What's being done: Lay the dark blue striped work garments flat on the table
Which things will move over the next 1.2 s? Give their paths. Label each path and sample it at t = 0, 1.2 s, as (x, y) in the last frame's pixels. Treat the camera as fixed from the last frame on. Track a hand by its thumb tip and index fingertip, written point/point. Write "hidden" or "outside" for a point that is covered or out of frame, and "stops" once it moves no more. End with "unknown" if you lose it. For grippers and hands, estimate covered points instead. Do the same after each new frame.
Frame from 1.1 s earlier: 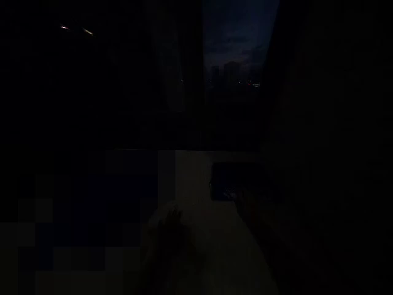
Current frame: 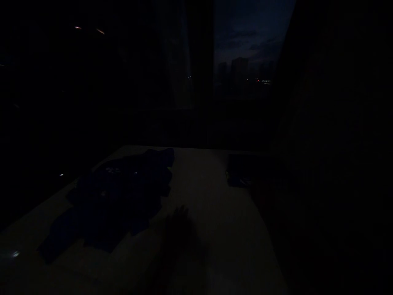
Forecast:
left hand: (186, 222)/(187, 209) (170, 200)/(169, 191)
right hand: (250, 190)/(252, 180) (245, 224)/(245, 211)

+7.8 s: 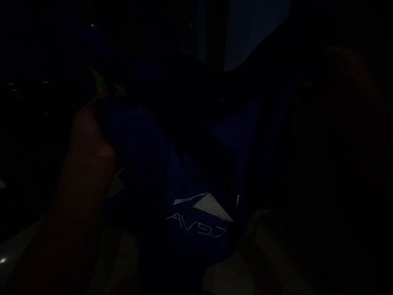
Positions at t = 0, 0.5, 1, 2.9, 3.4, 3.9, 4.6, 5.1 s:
dark blue work jacket with green stripes and white logo: hidden (198, 200) (200, 200) (195, 224) (191, 225) (189, 224) (192, 223) (198, 219)

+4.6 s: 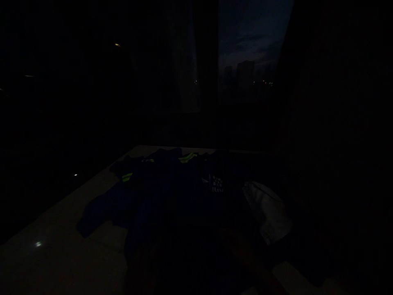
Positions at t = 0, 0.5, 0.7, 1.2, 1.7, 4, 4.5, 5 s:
dark blue work jacket with green stripes and white logo: (200, 220) (207, 217) (206, 220) (206, 220) (206, 220) (210, 219) (211, 220) (212, 221)
left hand: (150, 255)/(151, 246) (122, 222)/(123, 215) (152, 241)/(155, 232) (159, 257)/(160, 245) (162, 259)/(164, 242) (199, 259)/(207, 248) (202, 256)/(208, 248) (205, 263)/(211, 251)
right hand: (221, 232)/(217, 232) (226, 230)/(220, 229) (224, 237)/(219, 232) (220, 228)/(216, 223) (220, 217)/(217, 208) (302, 199)/(315, 187) (226, 257)/(222, 239) (225, 252)/(220, 250)

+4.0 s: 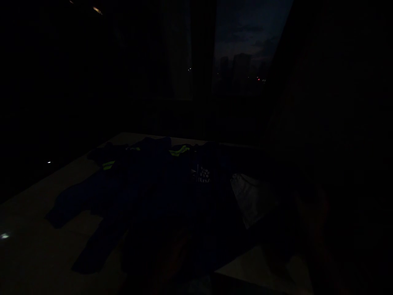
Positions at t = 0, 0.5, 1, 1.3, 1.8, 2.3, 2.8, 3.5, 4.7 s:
left hand: (183, 246)/(191, 236) (186, 244)/(193, 236) (189, 250)/(195, 239) (192, 246)/(198, 238) (192, 248)/(198, 242) (192, 246)/(195, 240) (192, 245)/(199, 238) (192, 243)/(199, 238) (194, 242)/(199, 238)
right hand: (281, 190)/(294, 179) (209, 244)/(206, 227) (209, 239)/(203, 237) (208, 241)/(201, 239) (207, 242)/(201, 240) (206, 245)/(200, 241) (207, 247)/(202, 246) (207, 247)/(199, 240) (207, 246)/(201, 242)

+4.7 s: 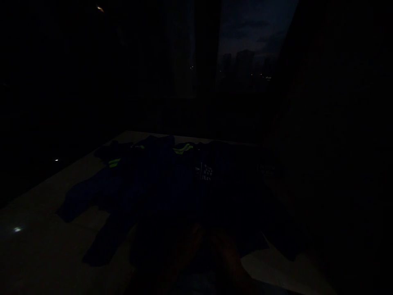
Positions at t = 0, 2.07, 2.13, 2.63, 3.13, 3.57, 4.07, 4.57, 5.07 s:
left hand: (198, 238)/(203, 235) (204, 211)/(206, 208) (203, 194)/(204, 191) (191, 174)/(192, 173) (193, 198)/(197, 195) (210, 168)/(208, 169) (205, 168)/(202, 170) (204, 172)/(204, 173) (205, 168)/(204, 171)
right hand: (211, 243)/(205, 238) (214, 210)/(210, 212) (212, 195)/(209, 195) (214, 180)/(213, 178) (228, 184)/(227, 183) (224, 162)/(224, 164) (227, 152)/(227, 152) (211, 174)/(209, 173) (214, 167)/(212, 168)

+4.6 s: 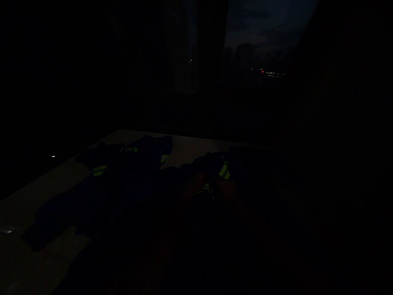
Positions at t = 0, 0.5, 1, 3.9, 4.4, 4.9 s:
dark blue work jacket with green stripes and white logo: (206, 234) (202, 234) (199, 235) (207, 241) (204, 251) (205, 245)
left hand: (207, 181)/(207, 181) (209, 176)/(207, 179) (208, 177)/(209, 178) (191, 209)/(191, 201) unknown
right hand: (216, 184)/(213, 181) (220, 175)/(217, 176) (214, 179)/(212, 177) (249, 217)/(248, 214) (240, 178)/(237, 181) (246, 173)/(243, 176)

